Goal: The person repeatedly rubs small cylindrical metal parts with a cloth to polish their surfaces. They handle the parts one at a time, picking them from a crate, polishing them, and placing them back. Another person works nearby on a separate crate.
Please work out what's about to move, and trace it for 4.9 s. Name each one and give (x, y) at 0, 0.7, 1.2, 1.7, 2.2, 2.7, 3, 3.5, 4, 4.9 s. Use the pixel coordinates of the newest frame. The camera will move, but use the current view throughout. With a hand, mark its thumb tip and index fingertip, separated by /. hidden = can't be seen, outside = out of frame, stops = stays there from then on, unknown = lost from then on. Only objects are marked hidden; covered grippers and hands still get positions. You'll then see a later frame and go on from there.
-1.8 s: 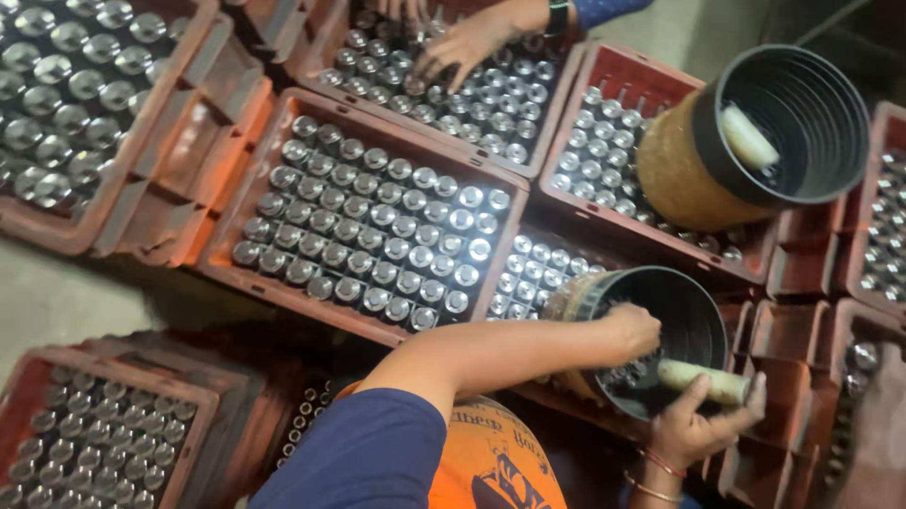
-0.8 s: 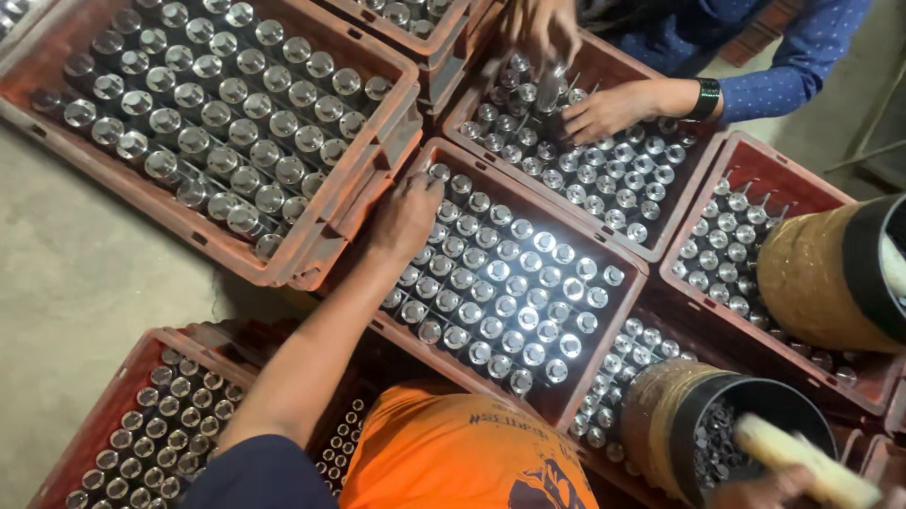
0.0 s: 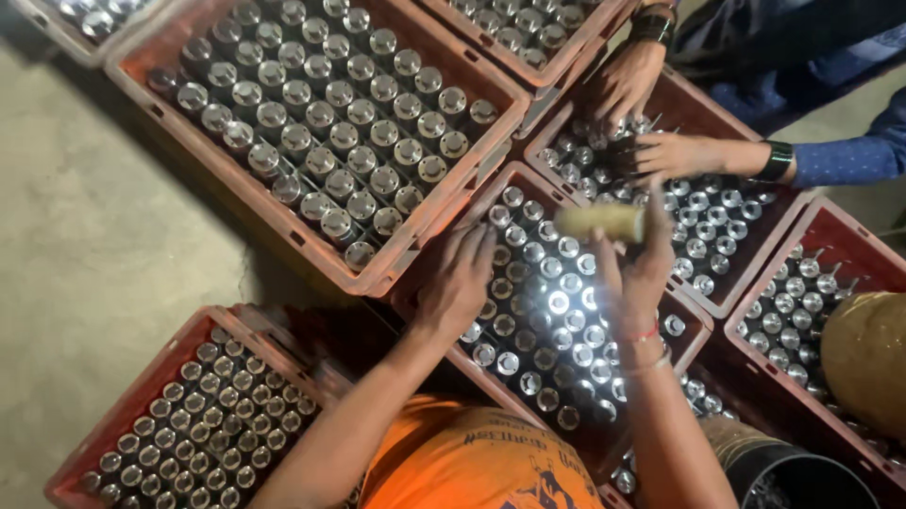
pale yellow cylindrical tool: (602, 222) (541, 226) outside (760, 468) stops
red crate of metal cylinders: (545, 311) (545, 311) (545, 311) (544, 311) (553, 320) (555, 322) (549, 331) (546, 372) (553, 420) outside
left hand: (483, 259)/(491, 226) (452, 348)/(458, 326) (454, 325)/(456, 301) (453, 315)/(400, 310) (456, 325)/(415, 330) (452, 319)/(404, 314) (446, 331)/(417, 319) (434, 351)/(397, 358) (412, 471)/(400, 483) outside
right hand: (589, 238)/(649, 194) (526, 244)/(550, 198) (846, 494)/outside (645, 431)/(679, 392) (652, 375)/(658, 368) (635, 366)/(649, 372) (642, 379)/(640, 385) (646, 395)/(642, 385) (638, 392)/(646, 425) (359, 452)/(388, 453)

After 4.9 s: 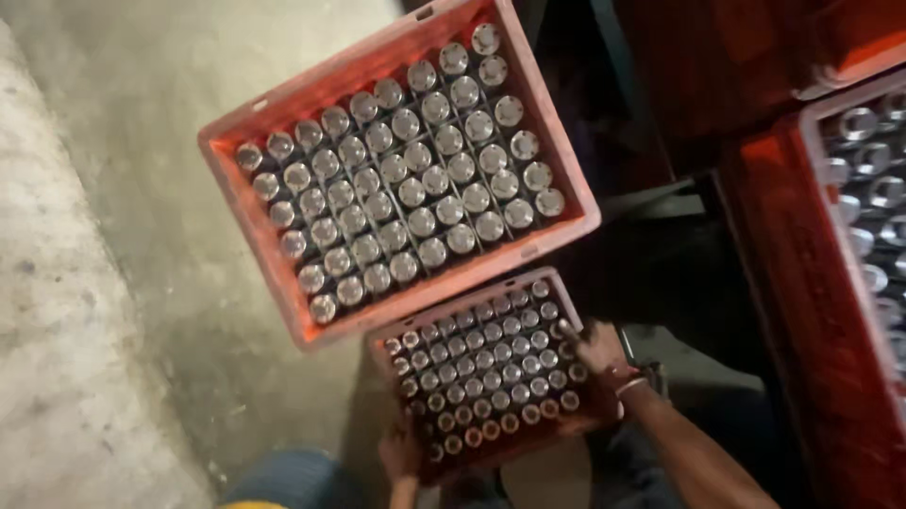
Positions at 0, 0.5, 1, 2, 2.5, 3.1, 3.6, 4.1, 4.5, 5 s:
red crate of metal cylinders: (488, 375) (477, 331) (470, 327) (470, 327) (470, 327) (470, 327) (470, 327) (470, 327) (470, 327) hidden
red crate of metal cylinders: (864, 240) (864, 240) (854, 242) (828, 266) (773, 281) (769, 287) (794, 269) (652, 395) (500, 442) (478, 363)
left hand: (411, 381)/(405, 402) (432, 331)/(410, 328) outside/(846, 237) outside/(848, 218) (785, 324)/(737, 276) (716, 333)/(670, 323) (689, 297)/(652, 271) (556, 484)/(542, 452) (499, 496)/outside (483, 396)/(466, 393)
right hand: (543, 308)/(561, 328) (549, 279)/(577, 274) outside outside outside (882, 180)/outside outside (791, 355)/(779, 333) (474, 394)/(481, 369) (377, 335)/(365, 314)

